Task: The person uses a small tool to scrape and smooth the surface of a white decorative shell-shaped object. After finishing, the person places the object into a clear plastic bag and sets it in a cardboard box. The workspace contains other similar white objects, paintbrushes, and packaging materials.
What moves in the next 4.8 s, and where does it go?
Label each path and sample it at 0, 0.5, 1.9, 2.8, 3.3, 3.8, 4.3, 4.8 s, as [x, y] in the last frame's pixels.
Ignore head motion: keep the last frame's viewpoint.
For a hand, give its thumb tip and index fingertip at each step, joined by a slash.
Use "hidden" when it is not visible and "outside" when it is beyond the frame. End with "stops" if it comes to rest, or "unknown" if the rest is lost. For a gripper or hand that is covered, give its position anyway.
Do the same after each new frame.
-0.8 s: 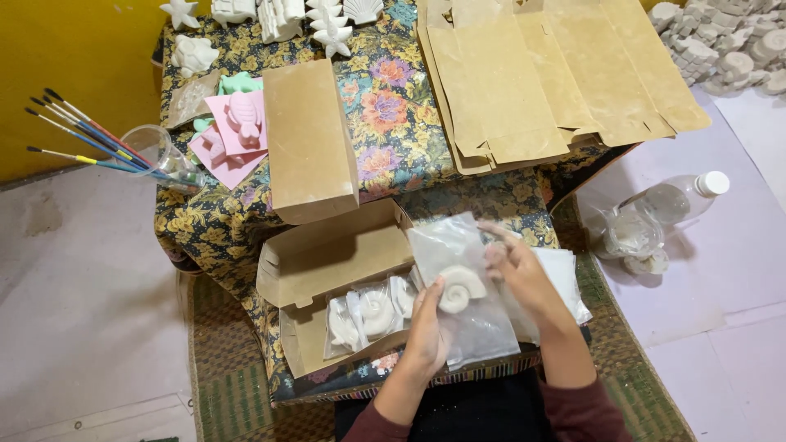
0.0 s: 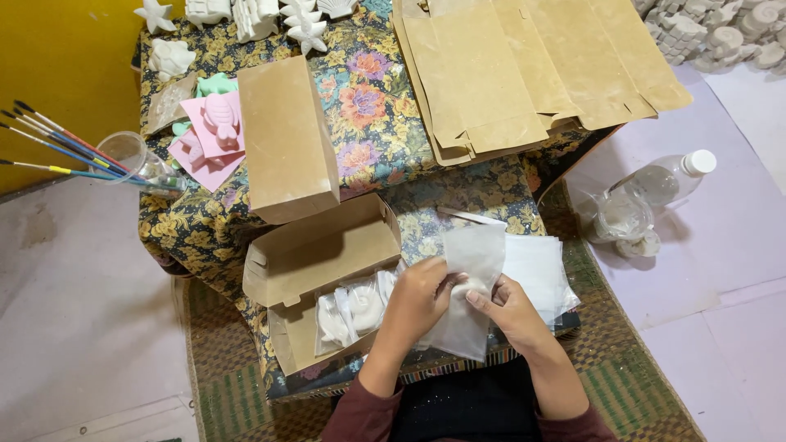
clear plastic bag with white spiral shell: [468, 291] [473, 294] [470, 277] [461, 256] [461, 262] [466, 260] [464, 254] [454, 254]
left hand: [462, 278]/[455, 285] [455, 281]/[468, 289] [452, 271]/[472, 291] [446, 267]/[450, 276] [438, 275]/[446, 270] [439, 273]/[433, 273] [441, 266]/[407, 237] [439, 267]/[398, 230]
right hand: [463, 292]/[465, 283] [480, 254]/[468, 271] [482, 269]/[482, 273] [480, 266]/[481, 266] [469, 269]/[469, 263] [477, 283]/[480, 248] [461, 288]/[488, 233] [480, 258]/[476, 253]

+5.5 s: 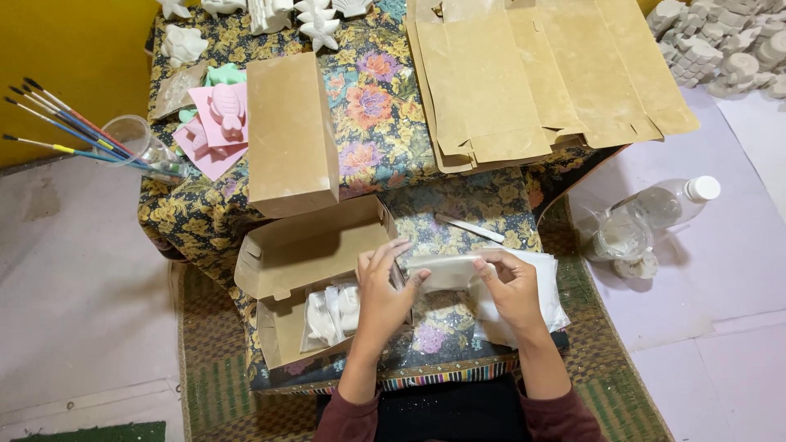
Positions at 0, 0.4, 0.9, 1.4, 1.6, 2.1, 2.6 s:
left hand: [431, 268]/[415, 251] [424, 266]/[418, 269] [431, 265]/[415, 248] [416, 270]/[408, 242] [427, 273]/[408, 241] [429, 271]/[426, 266] [448, 286]/[436, 264]
right hand: [472, 261]/[471, 263] [467, 269]/[478, 243] [471, 267]/[485, 242] [459, 284]/[459, 259] [463, 279]/[464, 273] [463, 269]/[460, 257] [447, 288]/[446, 279]

